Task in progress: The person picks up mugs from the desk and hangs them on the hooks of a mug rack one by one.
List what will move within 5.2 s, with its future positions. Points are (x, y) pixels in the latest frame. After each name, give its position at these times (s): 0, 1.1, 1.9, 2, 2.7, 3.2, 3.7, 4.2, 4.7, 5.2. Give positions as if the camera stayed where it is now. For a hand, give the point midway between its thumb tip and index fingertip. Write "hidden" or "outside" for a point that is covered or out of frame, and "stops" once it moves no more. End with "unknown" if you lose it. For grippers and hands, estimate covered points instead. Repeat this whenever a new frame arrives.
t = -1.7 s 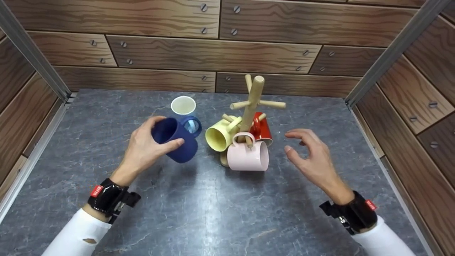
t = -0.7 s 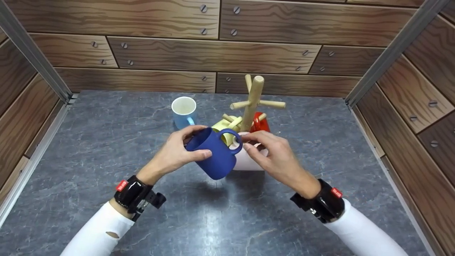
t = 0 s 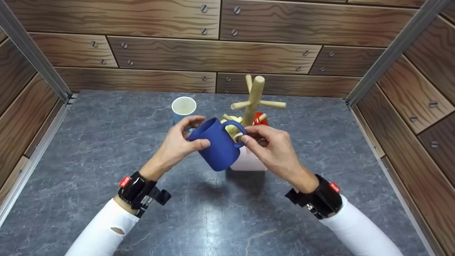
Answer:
dark blue mug: (217, 145) (220, 124) (228, 122) (229, 121) (234, 122) stops
wooden mug rack: (250, 114) (250, 114) (250, 114) (250, 114) (250, 114) (250, 114) (250, 114) (250, 114) (250, 114) (255, 101)
left hand: (216, 132) (214, 112) (221, 113) (222, 113) (223, 114) (213, 108) (213, 101) (230, 105) (243, 112) (243, 112)
right hand: (248, 140) (251, 120) (256, 118) (257, 117) (261, 119) (277, 121) (299, 103) (287, 87) (266, 82) (262, 84)

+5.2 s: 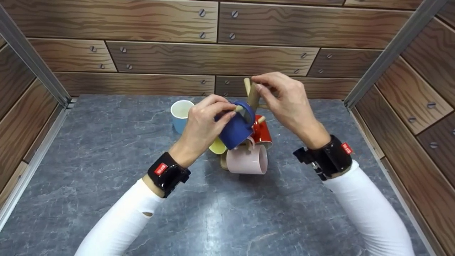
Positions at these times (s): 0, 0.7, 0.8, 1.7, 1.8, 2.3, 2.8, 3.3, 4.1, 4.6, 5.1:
dark blue mug: (235, 129) (235, 129) (235, 129) (235, 129) (235, 129) (235, 129) (235, 129) (233, 126) (225, 114) stops
wooden mug rack: (252, 106) (253, 106) (253, 106) (253, 106) (253, 106) (253, 106) (253, 106) (252, 108) (246, 119) stops
left hand: (242, 115) (242, 114) (242, 114) (241, 115) (241, 115) (241, 114) (243, 115) (239, 110) (233, 98) (235, 95) (212, 97)
right hand: (261, 87) (260, 87) (260, 87) (261, 87) (261, 87) (260, 87) (258, 88) (259, 89) (257, 90) (257, 93) (272, 84)

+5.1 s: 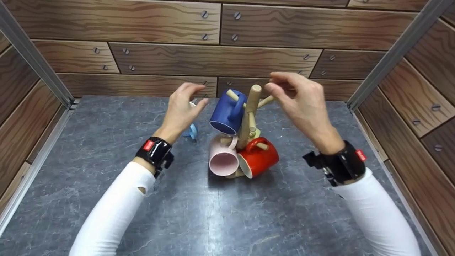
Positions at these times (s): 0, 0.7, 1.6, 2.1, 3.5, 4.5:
light blue mug: (191, 128) (188, 118) (189, 118) (183, 117) (182, 128) (211, 150)
left hand: (214, 99) (197, 116) (197, 114) (190, 113) (178, 121) (205, 140)
right hand: (275, 86) (305, 105) (301, 123) (303, 122) (291, 129) (251, 156)

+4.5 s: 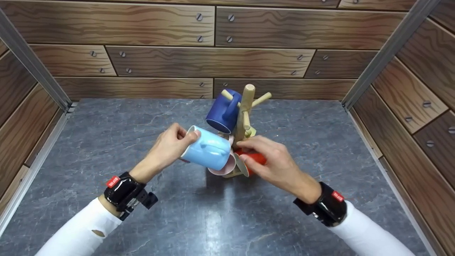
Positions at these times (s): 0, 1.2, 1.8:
light blue mug: (207, 149) (227, 151) (233, 143)
left hand: (201, 139) (222, 145) (227, 137)
right hand: (246, 154) (257, 148) (264, 139)

